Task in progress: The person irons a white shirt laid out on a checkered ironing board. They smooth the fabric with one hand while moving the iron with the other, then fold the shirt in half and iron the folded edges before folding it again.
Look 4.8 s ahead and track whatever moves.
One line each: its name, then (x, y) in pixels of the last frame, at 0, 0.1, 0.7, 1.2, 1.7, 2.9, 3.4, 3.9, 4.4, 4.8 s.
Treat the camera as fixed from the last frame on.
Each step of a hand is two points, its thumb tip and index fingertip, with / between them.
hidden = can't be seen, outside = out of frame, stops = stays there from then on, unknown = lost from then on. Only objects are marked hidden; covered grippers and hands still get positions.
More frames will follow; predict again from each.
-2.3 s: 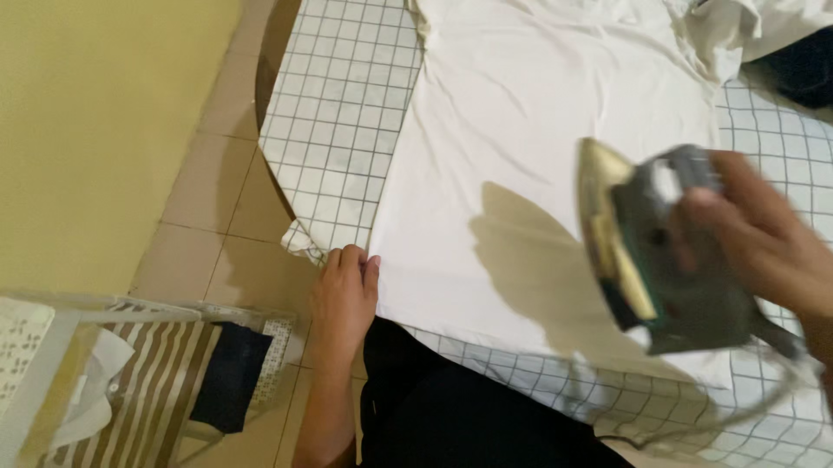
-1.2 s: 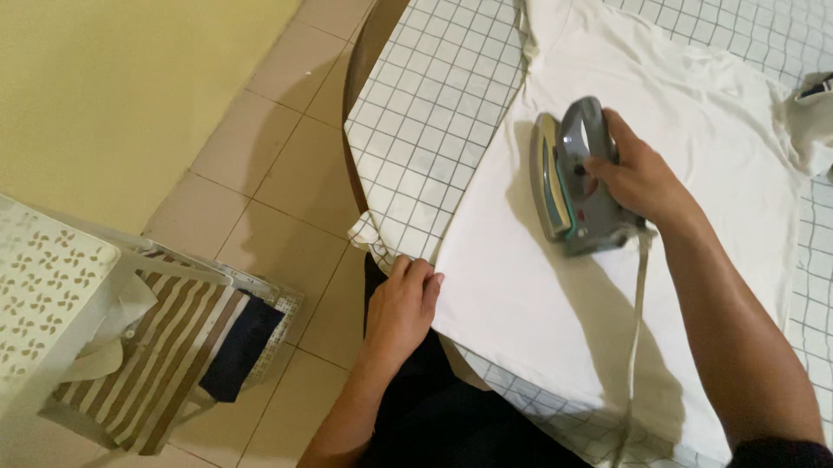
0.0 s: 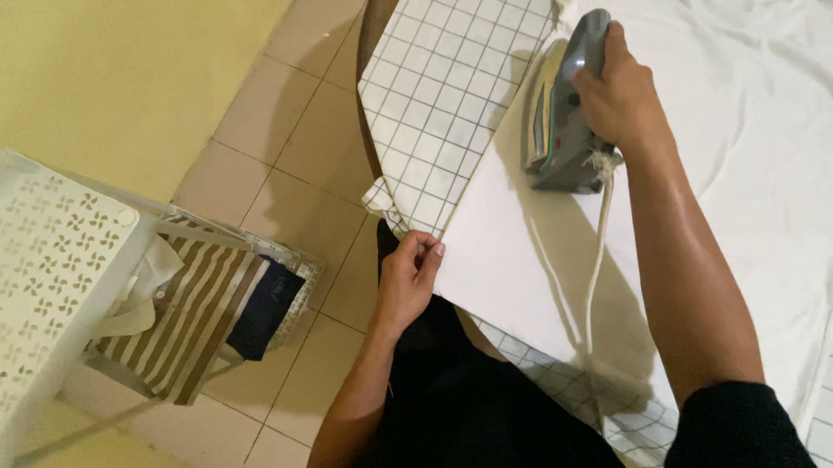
gray electric iron: (570, 110) (560, 155) (548, 243) (528, 292) (621, 268) (676, 318) (692, 243) (745, 246) (769, 270) (790, 280)
white T-shirt: (644, 195) (654, 196) (650, 217) (704, 246) (734, 234) (822, 181) stops
left hand: (441, 249)/(435, 252) (442, 246)/(436, 249) (446, 286)/(439, 266) (450, 301)/(445, 274) (445, 299)/(441, 275) (465, 302)/(468, 272) (608, 263)/(607, 204) (601, 265)/(597, 205) (598, 263)/(594, 203) (593, 261)/(589, 201)
right hand: (578, 83)/(615, 29) (570, 122)/(605, 61) (558, 235)/(578, 179) (540, 291)/(543, 224) (634, 259)/(663, 208) (704, 321)/(731, 271) (709, 220)/(746, 166) (769, 235)/(808, 189) (797, 240)/outside (807, 242)/outside

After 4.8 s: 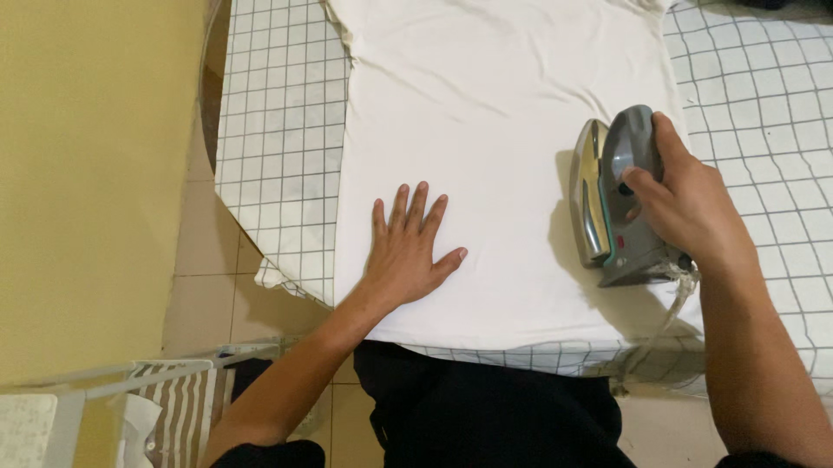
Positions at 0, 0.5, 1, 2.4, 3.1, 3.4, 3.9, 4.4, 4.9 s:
gray electric iron: (622, 198) (643, 170) (669, 222) (681, 330) (647, 339) (602, 349) (671, 357) (808, 364) (693, 162)
left hand: (462, 251)/(438, 196) (458, 252)/(433, 200) (458, 252)/(434, 198) (534, 242)/(545, 214) (530, 243)/(542, 209) (524, 235)/(542, 211) (517, 229)/(538, 211) (616, 344)/(637, 296) (618, 383)/(663, 325)
right hand: (620, 156)/(654, 83) (663, 155)/(685, 102) (688, 204)/(717, 153) (698, 317)/(728, 255) (658, 347)/(648, 283) (609, 371)/(581, 301) (684, 361)/(688, 297) outside (708, 127)/(731, 62)

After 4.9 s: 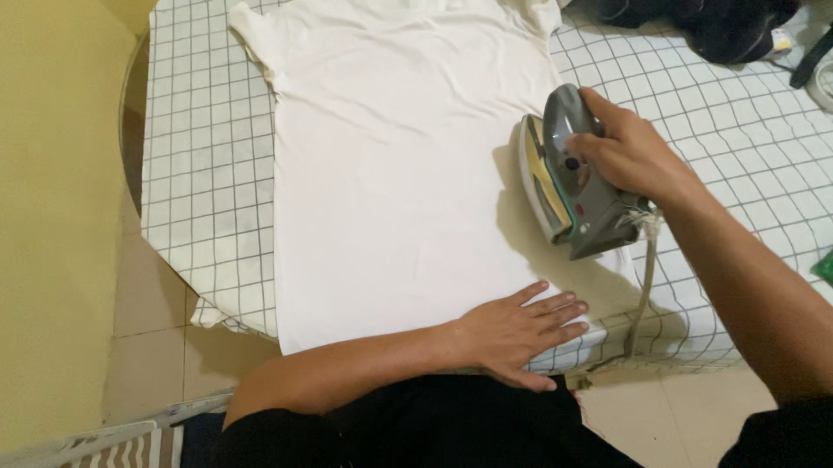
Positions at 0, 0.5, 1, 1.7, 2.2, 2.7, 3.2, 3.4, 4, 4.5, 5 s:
gray electric iron: (573, 175) (575, 151) (577, 142) (604, 232) (613, 236) (742, 323) (813, 184) outside (523, 122) (515, 109) (546, 82)
left hand: (551, 386)/(582, 324) (545, 388)/(582, 326) (542, 385)/(582, 325) (543, 385)/(585, 328) (541, 386)/(585, 335) (533, 348)/(552, 296) (566, 251)/(581, 213) (587, 282)/(604, 234) (589, 323)/(612, 274) (589, 326)/(608, 283) (590, 325)/(618, 282)
right hand: (575, 145)/(584, 92) (578, 122)/(590, 69) (582, 115)/(598, 64) (609, 209)/(633, 155) (616, 214)/(641, 154) (745, 287)/(760, 236) outside outside (519, 91)/(523, 39) (507, 73)/(518, 18) (543, 47)/outside

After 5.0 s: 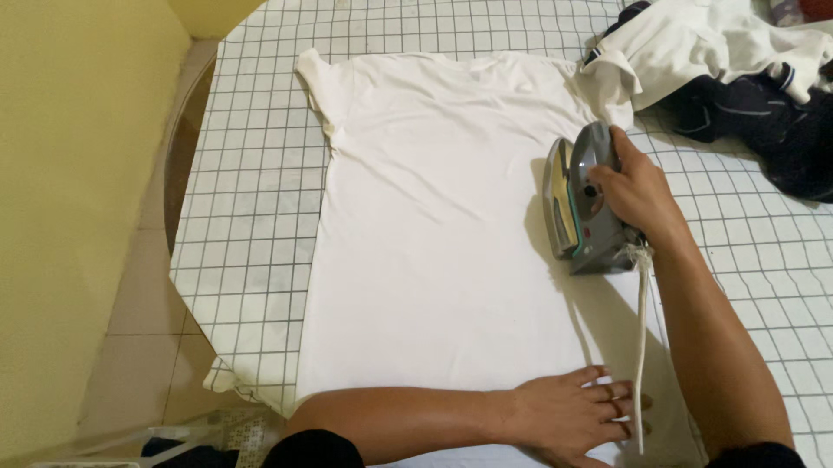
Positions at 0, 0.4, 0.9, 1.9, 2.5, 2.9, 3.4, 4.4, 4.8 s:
gray electric iron: (588, 202) (603, 205) (613, 198) (551, 208) (523, 231) (448, 211) (426, 216) (403, 203) (391, 186)
left hand: outside/(641, 423) outside/(631, 423) outside/(636, 422) outside/(622, 429) (596, 459)/(618, 414) (592, 458)/(628, 422) (600, 435)/(633, 406) (336, 156)/(322, 154) (331, 160)/(323, 159)
right hand: (592, 172)/(614, 127) (611, 177)/(629, 135) (623, 173)/(652, 132) (555, 186)/(570, 137) (517, 202)/(523, 151) (438, 192)/(445, 141) (417, 194)/(420, 142) (392, 171)/(408, 124) (381, 158)/(396, 114)

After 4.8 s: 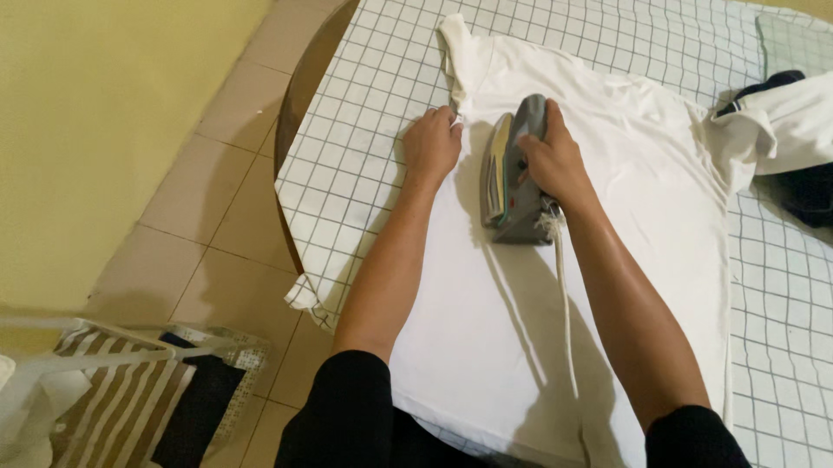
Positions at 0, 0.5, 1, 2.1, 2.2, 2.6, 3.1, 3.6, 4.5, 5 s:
gray electric iron: (518, 173) (501, 170) (481, 219) (661, 272) (667, 269) (733, 287) (718, 320) (620, 295) (548, 296) (597, 435)
left hand: (460, 127)/(451, 124) (462, 123)/(452, 124) (460, 120)/(458, 117) (484, 158)/(483, 134) (482, 159)/(481, 136) (467, 158)/(470, 141) (536, 233)/(534, 201) (497, 219)/(480, 170) (479, 195)/(475, 162) (471, 191)/(469, 159)
right hand: (525, 143)/(551, 104) (502, 142)/(533, 104) (490, 170)/(519, 120) (686, 245)/(719, 204) (693, 245)/(726, 205) (777, 273)/(814, 240) (759, 302)/(792, 258) (640, 272)/(670, 224) (554, 266)/(570, 211) (620, 422)/(607, 347)

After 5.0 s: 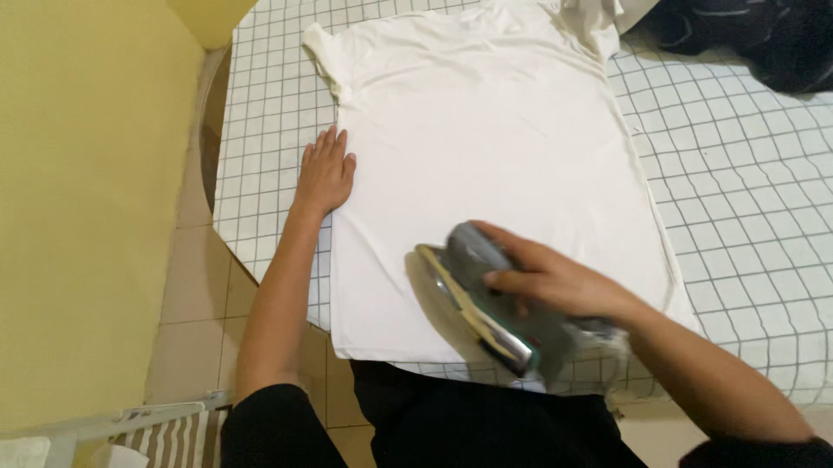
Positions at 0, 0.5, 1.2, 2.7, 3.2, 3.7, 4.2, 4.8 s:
gray electric iron: (495, 302) outside (806, 281) (789, 272) stops
white T-shirt: (482, 175) (482, 175) (482, 175) (472, 196) (462, 201) (454, 200) (446, 202) (423, 216)
left hand: (351, 156)/(342, 132) (344, 163)/(334, 142) (363, 281)/(331, 251) (293, 327)/(287, 313) (279, 384)/(275, 375) (422, 203)/(416, 193) (571, 28)/(574, 24) (433, 17)/(433, 23)
right hand: (494, 279)/(481, 227) outside (795, 306)/(790, 306) (649, 323)/(648, 299) (657, 368)/(660, 359) (622, 368)/(623, 352) (614, 364)/(613, 352) (587, 360)/(594, 368)

